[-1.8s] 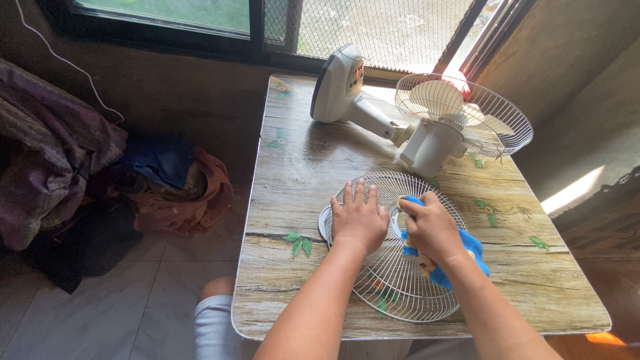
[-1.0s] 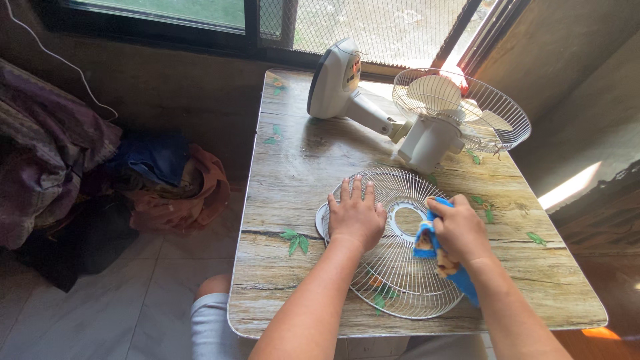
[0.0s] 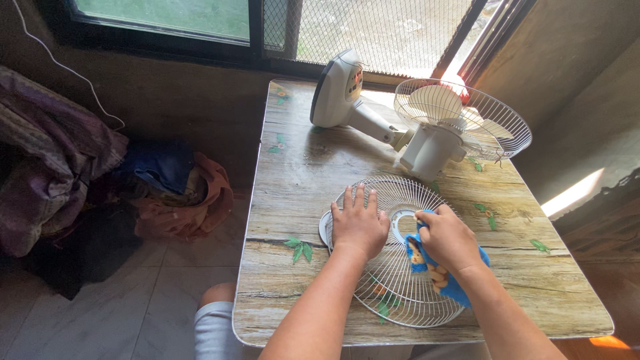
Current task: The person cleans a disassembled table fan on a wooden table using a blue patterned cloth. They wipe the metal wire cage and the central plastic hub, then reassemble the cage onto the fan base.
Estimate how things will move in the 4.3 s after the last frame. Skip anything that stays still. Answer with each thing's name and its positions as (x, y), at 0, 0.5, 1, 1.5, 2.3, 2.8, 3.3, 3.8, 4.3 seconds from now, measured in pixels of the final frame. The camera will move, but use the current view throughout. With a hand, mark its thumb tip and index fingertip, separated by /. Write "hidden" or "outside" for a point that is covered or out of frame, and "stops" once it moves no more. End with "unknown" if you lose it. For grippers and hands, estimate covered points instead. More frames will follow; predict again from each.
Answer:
blue patterned cloth: (438, 270) (441, 292) (450, 308) (519, 308) (439, 313) (478, 307) (491, 313) (434, 316) (443, 304)
white round plastic hub cap: (327, 228) (327, 228) (327, 228) (327, 228) (353, 232) (359, 234) (358, 229) (392, 205) (400, 220)
round wire fan cage: (399, 251) (400, 250) (401, 251) (398, 247) (408, 250) (431, 249) (445, 259) (385, 261) (379, 259)
left hand: (382, 214)/(371, 189) (382, 214)/(372, 190) (384, 215)/(373, 190) (332, 191)/(334, 175) (332, 255)/(336, 212) (346, 257)/(345, 205) (346, 236)/(339, 197) (382, 206)/(386, 178) (380, 208)/(393, 189)
right hand: (425, 227)/(416, 214) (434, 247)/(428, 238) (441, 260)/(425, 249) (536, 266)/(541, 252) (411, 255)/(419, 233) (438, 250)/(439, 240) (452, 258)/(452, 251) (393, 262)/(397, 250) (440, 265)/(443, 248)

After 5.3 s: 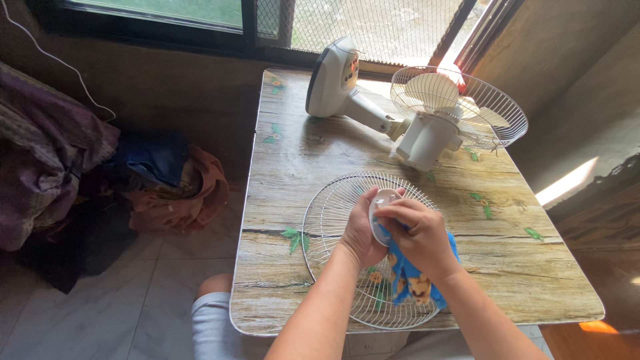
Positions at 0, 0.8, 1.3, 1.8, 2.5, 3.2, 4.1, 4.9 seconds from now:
blue patterned cloth: (413, 278) (415, 279) (417, 283) (407, 289) (433, 264) (405, 282) (437, 275) (487, 254)
left hand: (371, 188)/(406, 192) (371, 187)/(408, 190) (373, 188)/(409, 192) (370, 189)/(407, 196) (368, 190)/(396, 186) (360, 190)/(385, 184) (359, 190)/(387, 185) (362, 192)/(390, 188)
right hand: (384, 222)/(379, 212) (390, 232)/(390, 216) (386, 233)/(388, 224) (381, 244)/(380, 235) (455, 221)/(457, 213) (399, 244)/(402, 231) (458, 244)/(459, 232) (535, 190)/(504, 191)

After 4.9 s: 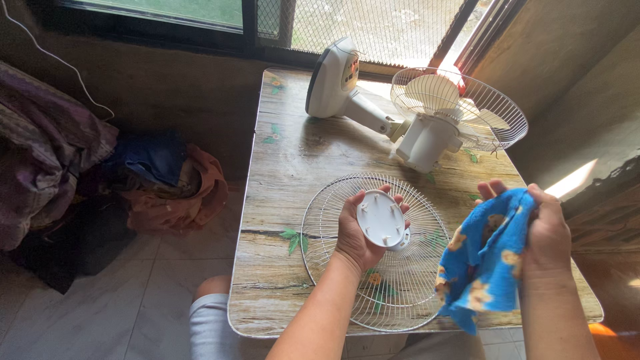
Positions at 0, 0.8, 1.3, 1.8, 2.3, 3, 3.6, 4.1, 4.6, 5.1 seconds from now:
blue patterned cloth: (486, 254) (429, 283) (430, 291) (432, 286) (431, 286) (428, 280) stops
left hand: (361, 192)/(389, 189) (360, 190)/(388, 186) (362, 192)/(389, 186) (365, 192)/(391, 186) (368, 190)/(394, 189) (365, 188)/(390, 190) (361, 189)/(393, 191) (366, 189)/(398, 195) (373, 192)/(400, 199) (372, 192)/(404, 200)
right hand: (533, 190)/(503, 191) (410, 238)/(407, 226) (406, 238)/(403, 227) (414, 236)/(401, 222) (411, 237)/(401, 219) (416, 224)/(403, 218) (415, 227)/(405, 218) (417, 224)/(410, 214) stops

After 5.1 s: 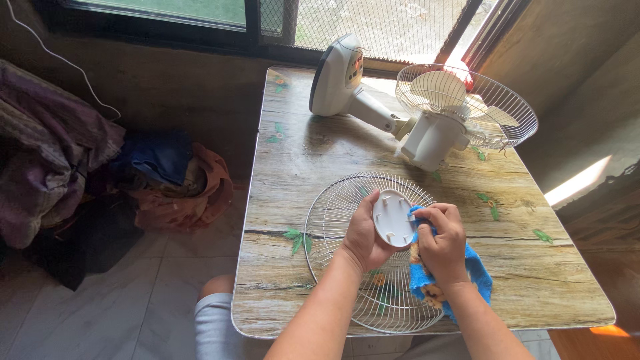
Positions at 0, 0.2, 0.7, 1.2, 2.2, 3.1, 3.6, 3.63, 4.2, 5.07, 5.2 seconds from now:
blue patterned cloth: (428, 282) (429, 281) (429, 281) (427, 282) (428, 280) (446, 254) (449, 260) (449, 260) (439, 237) (438, 247) (444, 247)
white round plastic hub cap: (394, 218) (395, 217) (394, 218) (397, 220) (397, 216) (404, 222) (401, 220) (401, 219) (403, 227) (399, 218) (402, 219)
left hand: (374, 191)/(406, 199) (375, 190)/(406, 199) (371, 190)/(405, 197) (376, 197)/(409, 204) (382, 188)/(408, 202) (395, 193)/(421, 204) (391, 192)/(417, 203) (391, 192)/(417, 203) (395, 192)/(426, 208) (381, 189)/(413, 199) (385, 190)/(418, 201)
right hand: (424, 224)/(415, 212) (425, 226)/(418, 214) (423, 227)/(417, 218) (424, 231)/(410, 208) (415, 221)/(420, 216) (420, 200)/(421, 194) (426, 216)/(429, 213) (426, 216)/(429, 212) (409, 203)/(406, 194) (421, 207)/(422, 204) (423, 206)/(423, 201)

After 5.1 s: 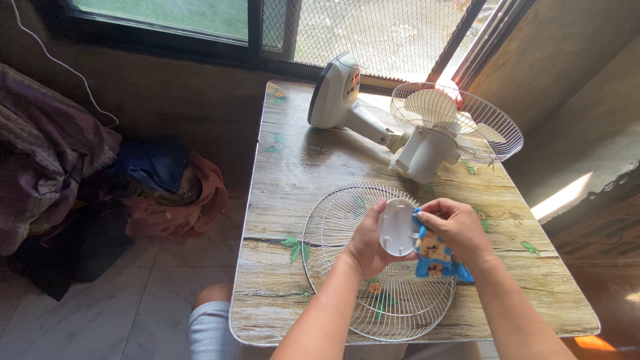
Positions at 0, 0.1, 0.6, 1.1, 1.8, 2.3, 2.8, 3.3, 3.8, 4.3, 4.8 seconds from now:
blue patterned cloth: (436, 256) (442, 256) (442, 254) (440, 255) (416, 256) (452, 255) (457, 256) (458, 260) (458, 261) (458, 260) (412, 266)
white round plastic hub cap: (399, 227) (402, 228) (405, 233) (404, 235) (395, 227) (391, 222) (387, 221) (390, 222) (388, 227) stops
left hand: (382, 199)/(412, 209) (386, 200)/(417, 211) (396, 202)/(422, 215) (396, 203)/(423, 215) (384, 202)/(409, 209) (375, 201)/(402, 202) (375, 202)/(401, 204) (374, 201)/(408, 210) (379, 203)/(408, 205) stops
right hand: (420, 217)/(420, 214) (421, 216)/(421, 211) (420, 213)/(422, 207) (418, 212)/(420, 205) (413, 214)/(414, 208) (389, 241)/(389, 230) (390, 235)/(386, 224) (387, 234)/(385, 224) (392, 217)/(393, 211) (396, 226)/(391, 213) (400, 227)/(399, 217)

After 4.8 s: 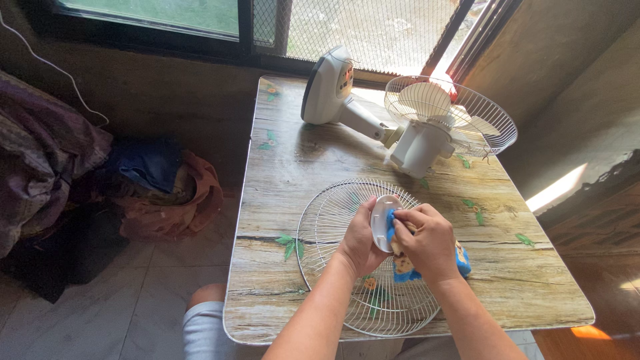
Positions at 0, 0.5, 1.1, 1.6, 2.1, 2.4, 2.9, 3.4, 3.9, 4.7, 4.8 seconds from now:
blue patterned cloth: (408, 260) (404, 259) (401, 254) (403, 257) (403, 260) (453, 255) (408, 263) (402, 262) (403, 264) (408, 258) (405, 258)
right hand: (396, 222)/(395, 212) (399, 227)/(399, 214) (392, 234)/(396, 216) (395, 222)/(394, 198) (404, 249)/(391, 236) (401, 248)/(393, 224) (405, 242)/(397, 218) (404, 242)/(393, 223) (405, 245)/(391, 228) (405, 225)/(402, 208) (397, 222)/(397, 207)

